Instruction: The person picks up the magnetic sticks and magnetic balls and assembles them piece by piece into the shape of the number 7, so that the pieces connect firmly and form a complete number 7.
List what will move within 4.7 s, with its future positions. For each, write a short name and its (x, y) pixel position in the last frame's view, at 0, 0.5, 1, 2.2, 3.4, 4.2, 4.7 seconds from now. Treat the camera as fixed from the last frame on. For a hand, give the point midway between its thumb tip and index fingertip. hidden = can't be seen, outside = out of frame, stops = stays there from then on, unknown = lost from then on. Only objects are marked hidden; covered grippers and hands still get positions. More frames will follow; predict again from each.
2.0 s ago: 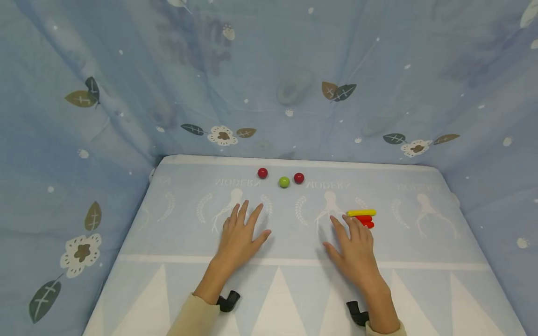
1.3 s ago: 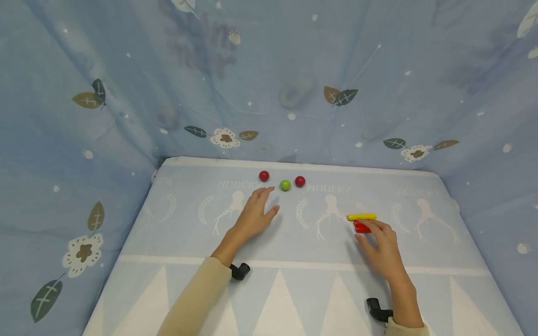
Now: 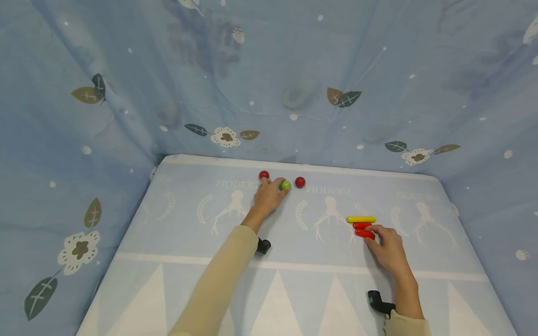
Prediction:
green magnetic ball: (286, 186) (285, 188) (271, 204) (252, 225) stops
short red magnetic stick: (365, 234) (363, 234) (337, 231) (286, 226) (268, 227) stops
left hand: (285, 185) (283, 189) (270, 204) (252, 226) stops
right hand: (366, 235) (362, 236) (337, 233) (283, 228) (265, 228) (268, 225) (297, 192)

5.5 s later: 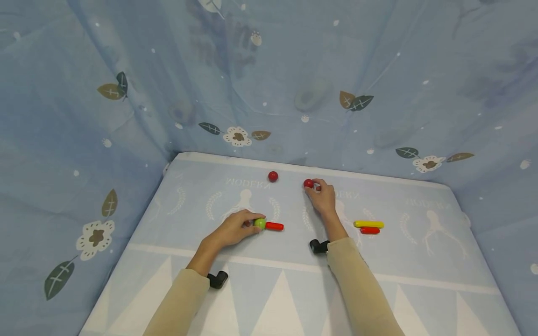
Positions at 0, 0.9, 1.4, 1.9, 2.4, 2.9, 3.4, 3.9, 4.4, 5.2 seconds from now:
red magnetic ball: (308, 184) (305, 192) (301, 213) (296, 227) (292, 229) stops
right hand: (307, 184) (303, 193) (299, 214) (293, 229) (290, 232) (288, 230) (288, 230) (288, 230) (302, 228) (353, 230)

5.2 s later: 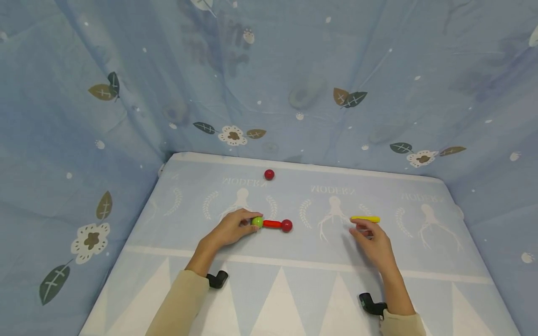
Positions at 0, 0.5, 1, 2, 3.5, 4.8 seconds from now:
short red magnetic stick: (366, 225) (366, 226) (367, 228) (347, 229) (267, 255) (258, 266)
right hand: (350, 226) (368, 226) (369, 229) (347, 231) (266, 258) (257, 265)

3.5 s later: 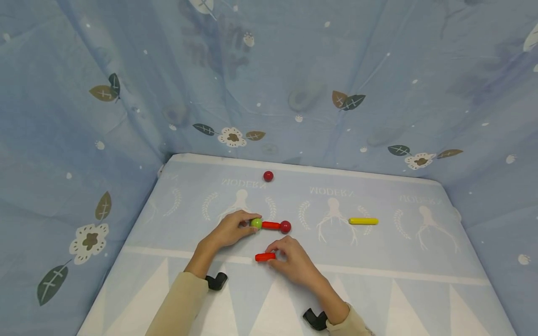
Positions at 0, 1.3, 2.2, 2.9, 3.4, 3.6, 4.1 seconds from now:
short red magnetic stick: (266, 257) (256, 267) stops
right hand: (264, 259) (256, 266) (295, 246) (332, 235) (359, 221) (364, 217) (358, 220)

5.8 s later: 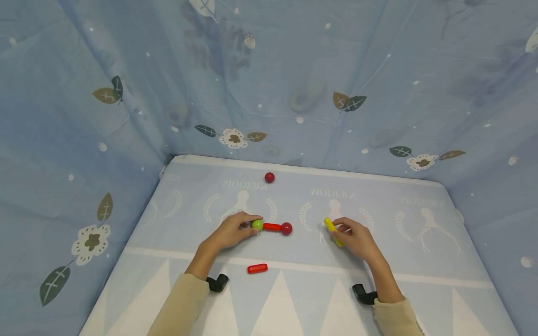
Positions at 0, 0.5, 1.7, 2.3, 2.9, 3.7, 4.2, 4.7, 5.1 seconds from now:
long yellow magnetic stick: (334, 232) (316, 236) (283, 252) stops
left hand: (257, 227) (258, 226) (258, 227) (258, 226) (257, 222) (261, 250) (260, 266) (261, 271) (263, 272)
right hand: (330, 230) (312, 232) (282, 251) (280, 248) stops

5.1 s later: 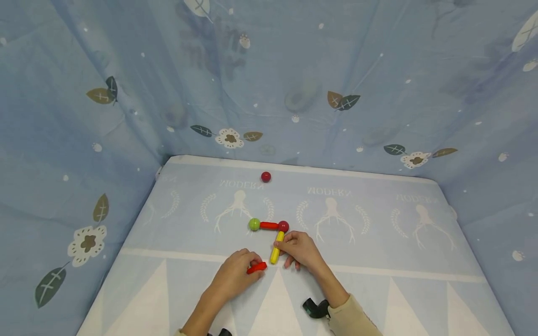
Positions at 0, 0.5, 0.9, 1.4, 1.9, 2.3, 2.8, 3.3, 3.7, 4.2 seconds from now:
short red magnetic stick: (257, 268) (265, 270) (268, 271) (263, 273) (263, 273) (264, 273) (260, 274) (263, 274) (267, 274) (269, 274)
left hand: (261, 270) (267, 273) (269, 276) (266, 277) (262, 274) (257, 258) (258, 258) (262, 258) (266, 260) (268, 260)

